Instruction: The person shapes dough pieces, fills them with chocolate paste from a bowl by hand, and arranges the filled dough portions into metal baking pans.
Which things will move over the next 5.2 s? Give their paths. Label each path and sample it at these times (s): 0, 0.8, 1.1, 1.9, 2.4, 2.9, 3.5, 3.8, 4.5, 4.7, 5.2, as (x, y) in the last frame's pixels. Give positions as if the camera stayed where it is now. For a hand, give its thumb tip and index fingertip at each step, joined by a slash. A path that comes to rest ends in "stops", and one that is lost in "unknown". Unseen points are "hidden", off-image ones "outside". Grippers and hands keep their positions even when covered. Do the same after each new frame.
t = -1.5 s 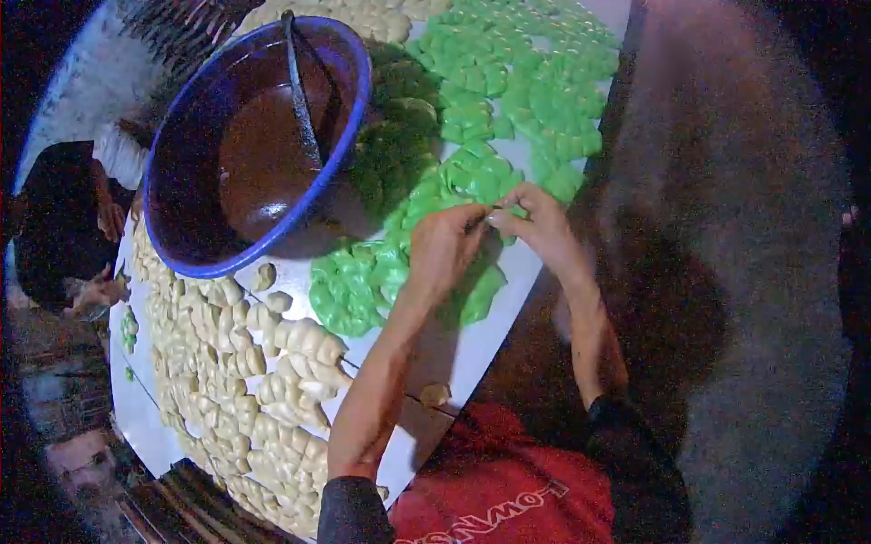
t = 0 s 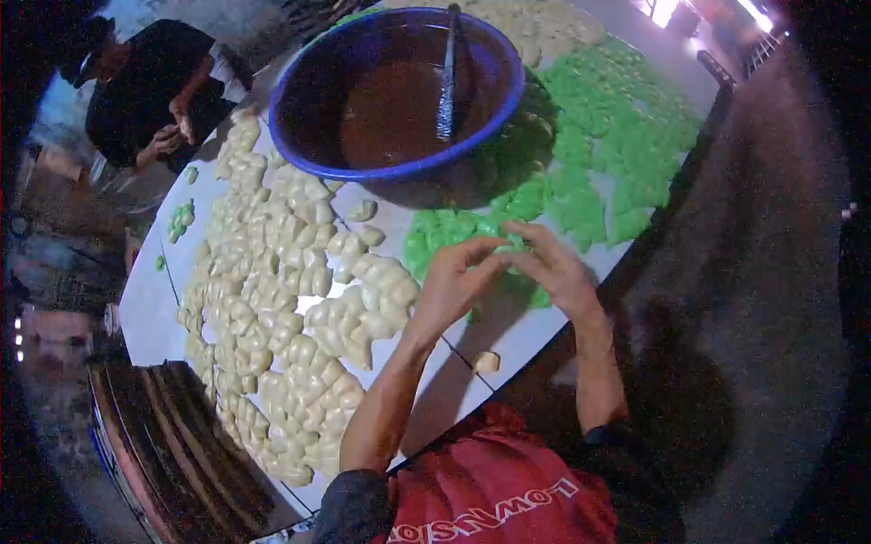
green dough piece: (512, 246) (352, 146) (337, 185) (305, 297) (244, 376) (236, 383) (241, 414) (246, 441) outside hidden (105, 433)
left hand: (504, 258)/(506, 248) (426, 246)/(426, 227) (369, 290)/(372, 273) (284, 312)/(302, 294) (249, 385)/(245, 371) (236, 398)/(240, 380) (241, 425)/(239, 407) (244, 442)/(241, 423) unknown
right hand: (514, 261)/(514, 224) (347, 130)/(349, 132) (375, 180)/(376, 172) (297, 279)/(292, 270) (260, 381)/(246, 375) (252, 388)/(242, 380) (247, 422)/(237, 415) (245, 450)/(236, 433) outside unknown

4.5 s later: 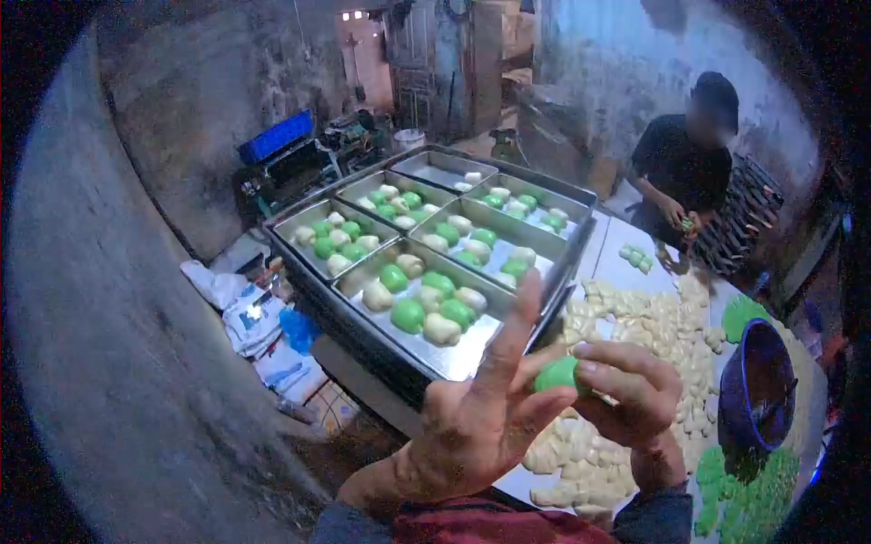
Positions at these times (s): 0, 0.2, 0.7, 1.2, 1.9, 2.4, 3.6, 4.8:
green dough piece: (557, 377) (463, 174) (464, 179) (467, 177) hidden hidden hidden hidden
cream dough piece: hidden hidden hidden hidden hidden hidden (714, 454) (763, 456)
left hand: (563, 395)/(521, 302) (372, 295)/(292, 217) (267, 297)/(266, 284) (278, 310)/(276, 293) (381, 484)/(427, 454) (654, 500)/(654, 484) (709, 457)/(712, 446) (763, 467)/(765, 433)
right hand: (561, 398)/(577, 369) (478, 188)/(482, 165) (469, 178)/(472, 174) (468, 165)/(478, 165) (654, 270)/(652, 262) (679, 496)/(680, 493) (715, 458)/(719, 447) (768, 452)/(767, 448)

